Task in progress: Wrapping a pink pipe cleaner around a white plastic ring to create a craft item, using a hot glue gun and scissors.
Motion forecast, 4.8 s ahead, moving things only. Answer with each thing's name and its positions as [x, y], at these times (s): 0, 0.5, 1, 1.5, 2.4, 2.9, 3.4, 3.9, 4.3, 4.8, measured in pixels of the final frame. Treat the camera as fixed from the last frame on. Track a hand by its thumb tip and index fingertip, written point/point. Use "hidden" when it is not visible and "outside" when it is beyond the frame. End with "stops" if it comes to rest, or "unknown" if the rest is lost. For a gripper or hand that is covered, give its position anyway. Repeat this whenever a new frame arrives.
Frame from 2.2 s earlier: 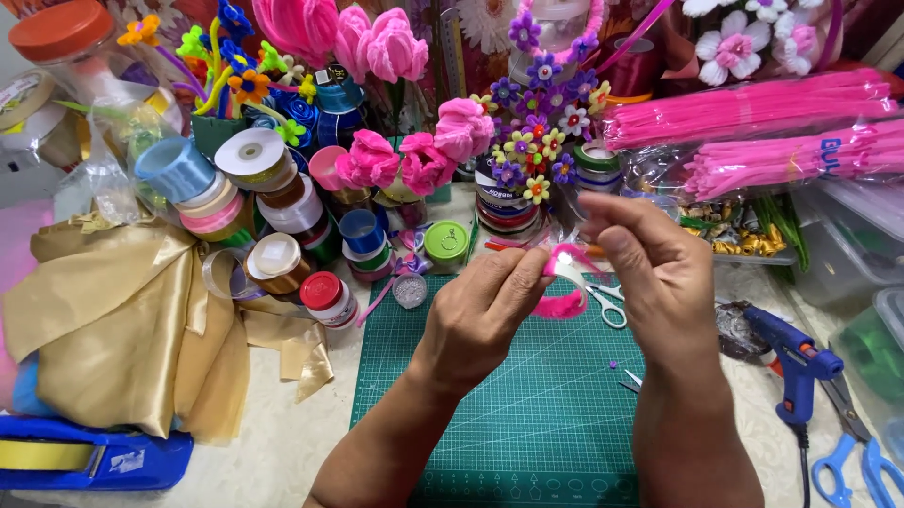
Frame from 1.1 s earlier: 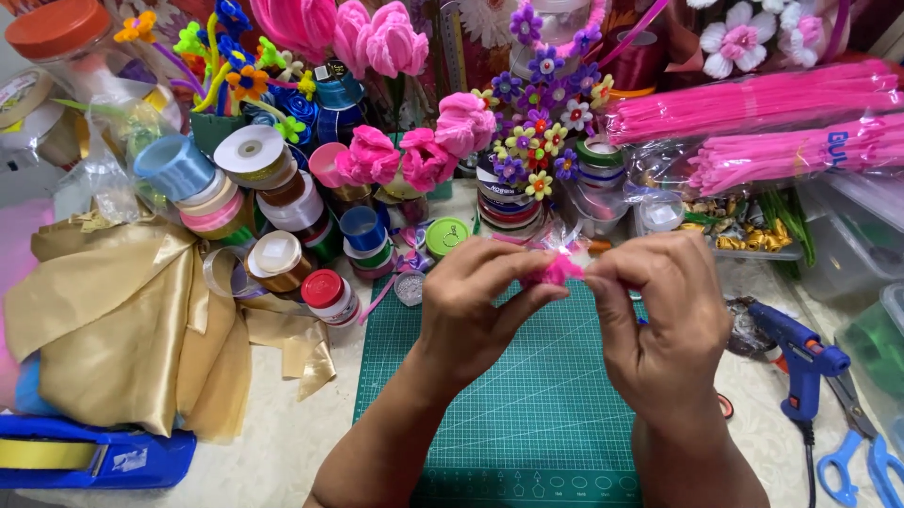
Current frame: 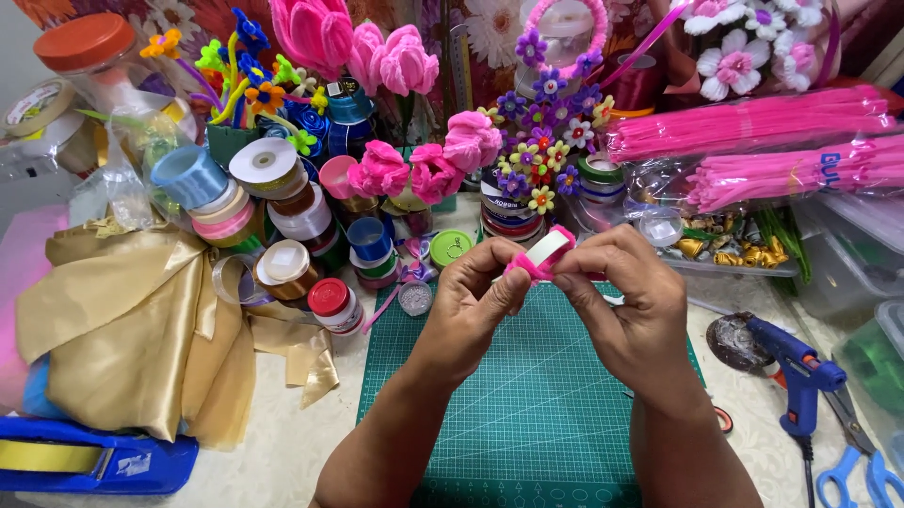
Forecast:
white ring wrapped with pink pipe cleaner: [545, 254] [539, 271] [553, 266] [560, 274] [562, 318] [562, 322] [563, 291] [553, 272] [556, 270] [560, 276]
left hand: [525, 273]/[533, 276] [511, 274]/[526, 288] [535, 273]/[538, 258] [551, 270]/[549, 251] [548, 297]/[563, 275] [551, 303]/[565, 291] [554, 273]/[557, 272] [531, 271]/[540, 247] [531, 270]/[537, 257] [542, 286]/[549, 270]
right hand: [554, 271]/[556, 271] [558, 286]/[563, 277] [561, 264]/[584, 268] [558, 257]/[560, 251] [574, 304]/[560, 310] [590, 268]/[587, 276] [566, 268]/[572, 275] [536, 283]/[540, 278] [545, 275]/[545, 273] [556, 281]/[571, 285]

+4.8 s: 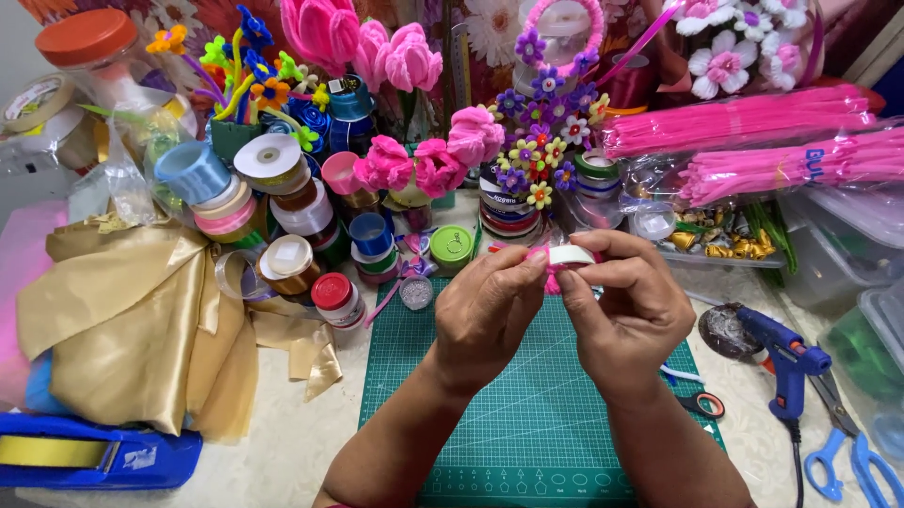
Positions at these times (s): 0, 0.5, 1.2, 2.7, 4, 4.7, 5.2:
white ring wrapped with pink pipe cleaner: [562, 265] [564, 274] [562, 284] [517, 282] [516, 284] [511, 297] [485, 299]
left hand: [545, 274]/[553, 258] [545, 273]/[542, 248] [537, 262]/[550, 249] [526, 261]/[536, 252] [530, 256]/[533, 248] [541, 278]/[541, 267] [512, 292]/[502, 208]
right hand: [559, 270]/[572, 274] [549, 273]/[567, 284] [559, 270]/[564, 256] [532, 270]/[541, 256] [538, 270]/[543, 257] [545, 272]/[546, 281] [522, 292]/[513, 279]

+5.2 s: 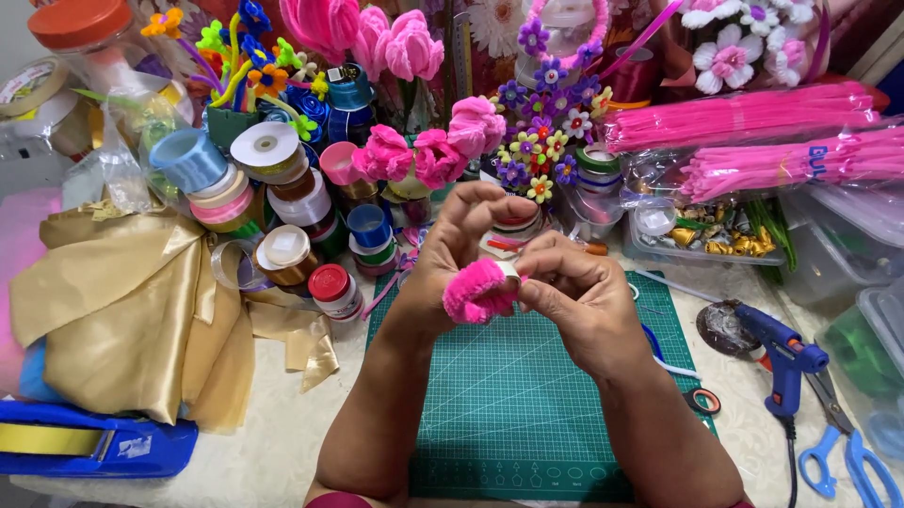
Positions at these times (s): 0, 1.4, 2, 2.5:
white ring wrapped with pink pipe cleaner: [482, 289] [550, 216] [547, 231] [554, 252]
left hand: [509, 283]/[501, 198] [548, 246]/[546, 226] [539, 249]/[545, 236] [552, 274]/[554, 256]
right hand: [520, 283]/[510, 270] [559, 241]/[556, 242] [565, 253]/[568, 238] [564, 270]/[560, 251]

